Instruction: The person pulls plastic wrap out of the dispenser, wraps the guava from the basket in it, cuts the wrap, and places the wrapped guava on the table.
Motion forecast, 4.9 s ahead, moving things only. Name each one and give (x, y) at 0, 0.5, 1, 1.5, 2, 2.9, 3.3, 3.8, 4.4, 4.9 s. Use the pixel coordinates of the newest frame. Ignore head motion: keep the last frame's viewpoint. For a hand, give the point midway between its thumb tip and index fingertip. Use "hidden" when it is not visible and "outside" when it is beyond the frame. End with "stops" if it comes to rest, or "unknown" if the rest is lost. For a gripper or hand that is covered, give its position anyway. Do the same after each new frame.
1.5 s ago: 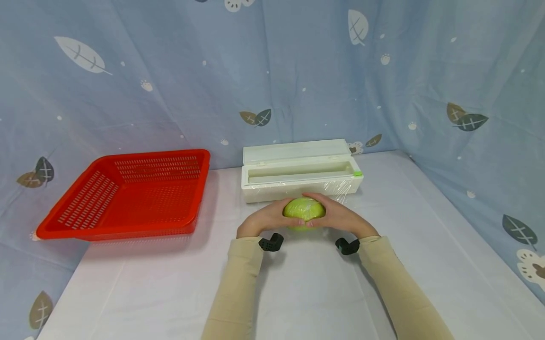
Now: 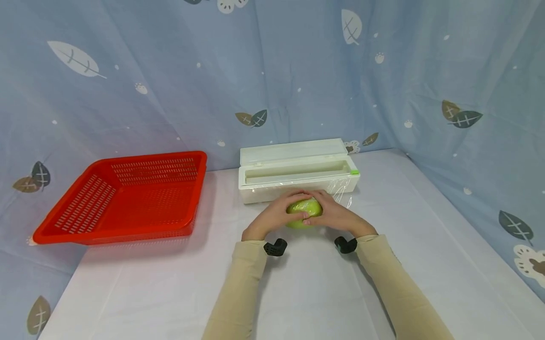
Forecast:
small green slide cutter: (354, 172) (354, 172) (354, 172) (354, 173) (352, 172) (347, 173) (346, 173) (341, 173) stops
right hand: (302, 207) (319, 192) (359, 169) (351, 171) (351, 172) (348, 173) (348, 172) (345, 171) (352, 170) (344, 168)

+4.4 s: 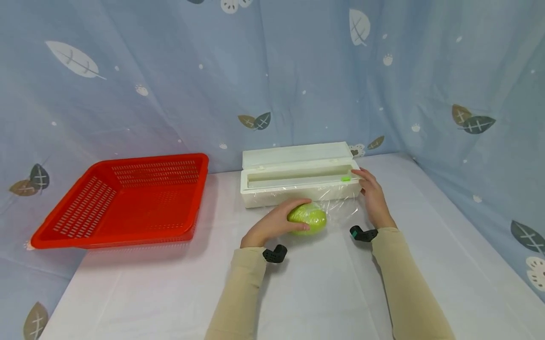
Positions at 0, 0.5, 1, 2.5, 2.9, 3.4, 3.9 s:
small green slide cutter: (346, 179) (346, 179) (346, 179) (338, 178) (333, 179) stops
right hand: (357, 175) (350, 173) (342, 180) (339, 180) (337, 180) (339, 179) (335, 179)

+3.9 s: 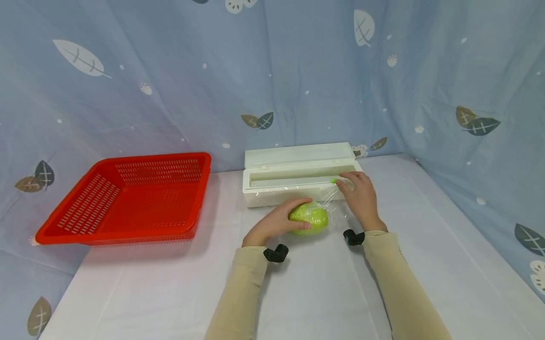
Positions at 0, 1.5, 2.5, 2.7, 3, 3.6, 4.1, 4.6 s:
small green slide cutter: (335, 181) (330, 181) (327, 181) (326, 181) (324, 180) (319, 182) (316, 181) (313, 182)
right hand: (337, 179) (330, 182) (328, 183) (328, 184) (326, 184) (321, 185) (316, 186) (314, 187)

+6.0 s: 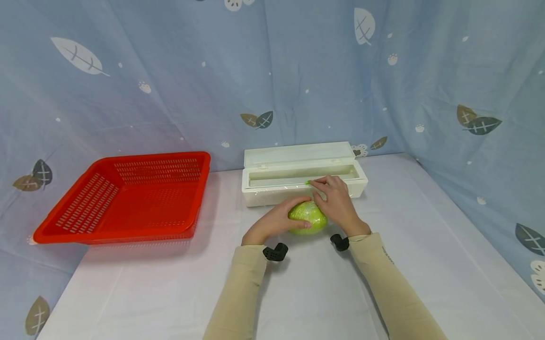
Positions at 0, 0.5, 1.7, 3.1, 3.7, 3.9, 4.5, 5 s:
left hand: (310, 213) (309, 213) (309, 212) (299, 210) (292, 204) (286, 201) (292, 190) (301, 189)
right hand: (310, 188) (309, 188) (310, 190) (294, 209) (293, 215) (294, 214) stops

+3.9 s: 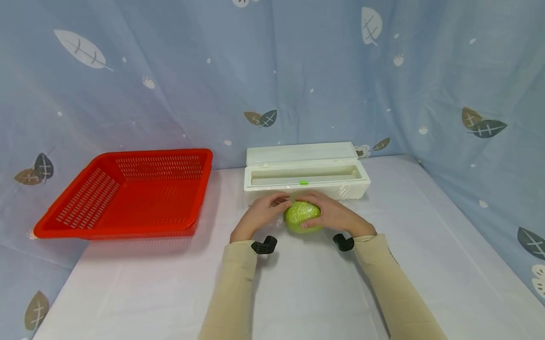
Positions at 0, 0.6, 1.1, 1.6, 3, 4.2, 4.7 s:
small green slide cutter: (304, 183) (304, 183) (305, 182) (305, 183) hidden (294, 184) (293, 184)
left hand: (289, 200) (294, 189) (304, 188) stops

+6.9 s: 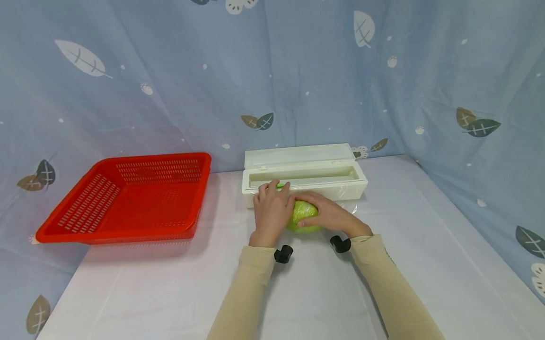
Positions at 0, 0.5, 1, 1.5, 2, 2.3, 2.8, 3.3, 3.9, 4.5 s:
small green slide cutter: (280, 186) (276, 186) (272, 186) (269, 186) (268, 186) (268, 187) (267, 187) (265, 187) (263, 187) (259, 187)
left hand: (290, 190) (284, 189) (279, 188) (276, 188) (271, 183) (257, 179) (254, 180) unknown

